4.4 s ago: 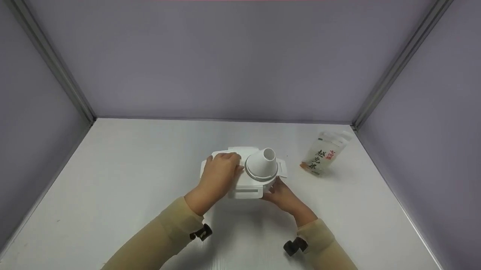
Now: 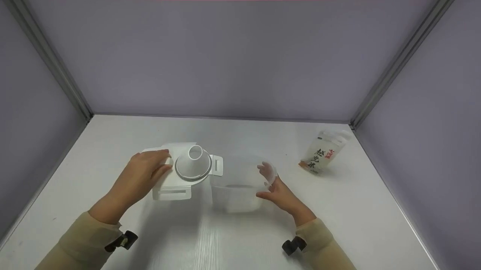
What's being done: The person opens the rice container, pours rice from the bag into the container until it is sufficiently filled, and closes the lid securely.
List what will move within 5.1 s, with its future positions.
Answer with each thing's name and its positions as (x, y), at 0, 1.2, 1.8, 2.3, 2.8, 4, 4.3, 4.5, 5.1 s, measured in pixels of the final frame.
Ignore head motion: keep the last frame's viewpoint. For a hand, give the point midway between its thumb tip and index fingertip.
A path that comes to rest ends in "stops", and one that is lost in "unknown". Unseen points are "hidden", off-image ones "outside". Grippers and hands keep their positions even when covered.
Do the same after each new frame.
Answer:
white lid with funnel spout: (177, 167) (151, 169) (136, 172) (134, 176) (133, 176) (138, 166) (140, 168) (141, 170) (140, 172)
left hand: (169, 161) (139, 165) (122, 168) (122, 170) (124, 172) (133, 162) (133, 161) (134, 163) (135, 165)

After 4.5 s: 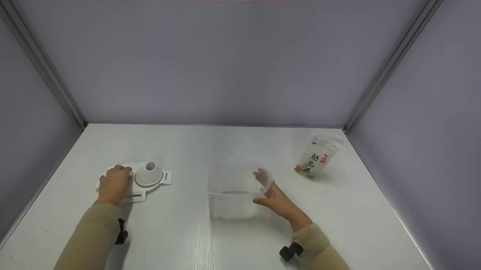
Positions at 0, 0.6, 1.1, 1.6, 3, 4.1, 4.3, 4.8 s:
left hand: (128, 172) (129, 174) (127, 180) (128, 175) (138, 183) (193, 187) (200, 186) (214, 181)

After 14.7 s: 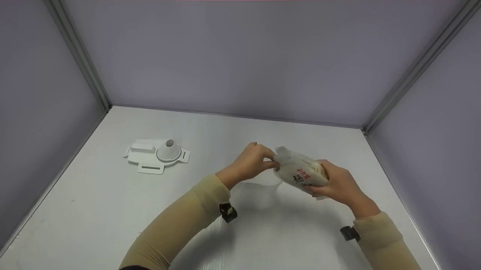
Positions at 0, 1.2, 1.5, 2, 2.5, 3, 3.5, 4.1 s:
right hand: (308, 178) (311, 174) (312, 173) (315, 172) stops

